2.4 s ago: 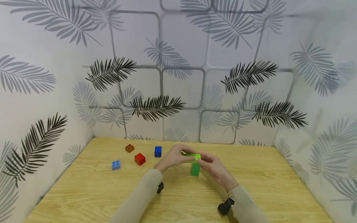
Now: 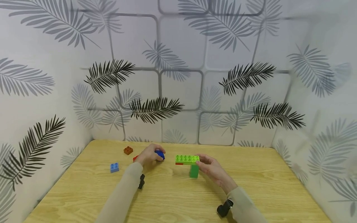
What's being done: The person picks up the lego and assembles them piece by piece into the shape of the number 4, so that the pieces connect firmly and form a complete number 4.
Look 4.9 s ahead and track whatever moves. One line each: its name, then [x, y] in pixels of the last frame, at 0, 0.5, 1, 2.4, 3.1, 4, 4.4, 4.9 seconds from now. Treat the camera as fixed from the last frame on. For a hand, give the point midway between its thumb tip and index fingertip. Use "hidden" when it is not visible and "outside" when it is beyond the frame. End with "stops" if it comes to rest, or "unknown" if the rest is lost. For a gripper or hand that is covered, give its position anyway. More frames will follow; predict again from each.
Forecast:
dark blue lego brick: [160, 154] [165, 149] [169, 144] [186, 147] [192, 150] [195, 154] stops
left hand: [166, 152] [170, 147] [175, 142] [188, 143] [193, 146] [196, 151] stops

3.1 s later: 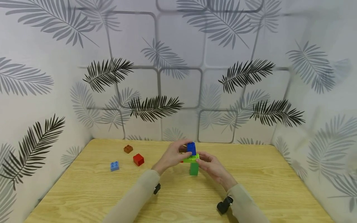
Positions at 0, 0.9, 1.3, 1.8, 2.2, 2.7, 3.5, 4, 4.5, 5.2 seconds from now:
red lego brick: [138, 160] [138, 160] [138, 160] [138, 160] [138, 160] [138, 160] [138, 160] [138, 160] [140, 161] [146, 153]
left hand: [193, 144] [196, 149] [196, 149] [196, 149] [192, 148] [174, 144] [151, 143] [144, 151] [144, 155] [151, 147]
right hand: [195, 152] [195, 153] [198, 150] [195, 146] stops

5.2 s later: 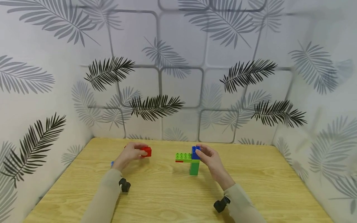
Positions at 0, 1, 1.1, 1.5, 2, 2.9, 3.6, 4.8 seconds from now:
red lego brick: [147, 152] [158, 144] [160, 145] [169, 148] [176, 150] [179, 152] stops
left hand: [151, 146] [161, 137] [164, 139] [172, 142] [177, 145] [182, 148] stops

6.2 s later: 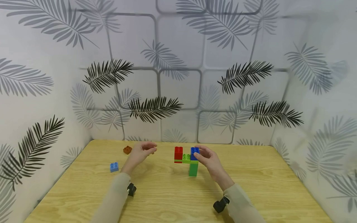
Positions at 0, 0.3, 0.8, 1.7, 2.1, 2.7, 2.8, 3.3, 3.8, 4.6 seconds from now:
brown lego brick: [127, 150] hidden hidden [131, 152] [137, 155] [149, 149] [152, 149] [162, 145] [169, 144] [182, 143]
left hand: [160, 144] [150, 142] [139, 142] [140, 151] [143, 154] [156, 148] [158, 146] [167, 143] [174, 141] [184, 140]

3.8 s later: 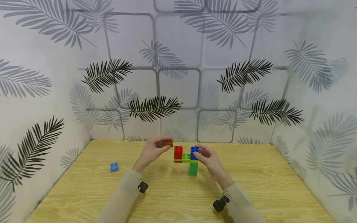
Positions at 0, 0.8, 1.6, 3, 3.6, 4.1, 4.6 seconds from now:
brown lego brick: [168, 143] [182, 142] [193, 145] stops
left hand: [173, 141] [184, 139] [194, 143] [196, 145] [194, 144] [179, 141] [168, 141]

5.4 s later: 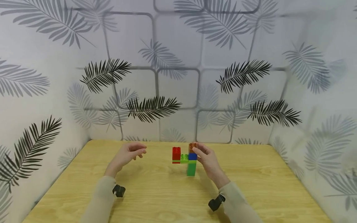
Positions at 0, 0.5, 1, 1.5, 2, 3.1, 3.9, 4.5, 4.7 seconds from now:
light blue lego brick: [112, 168] [112, 168] [112, 168] [115, 166] [118, 166] [137, 151] [152, 144] [162, 144] [166, 144]
left hand: [150, 145] [135, 151] [124, 156] [126, 162] [127, 162] [145, 146] [157, 141] [166, 141] [170, 142]

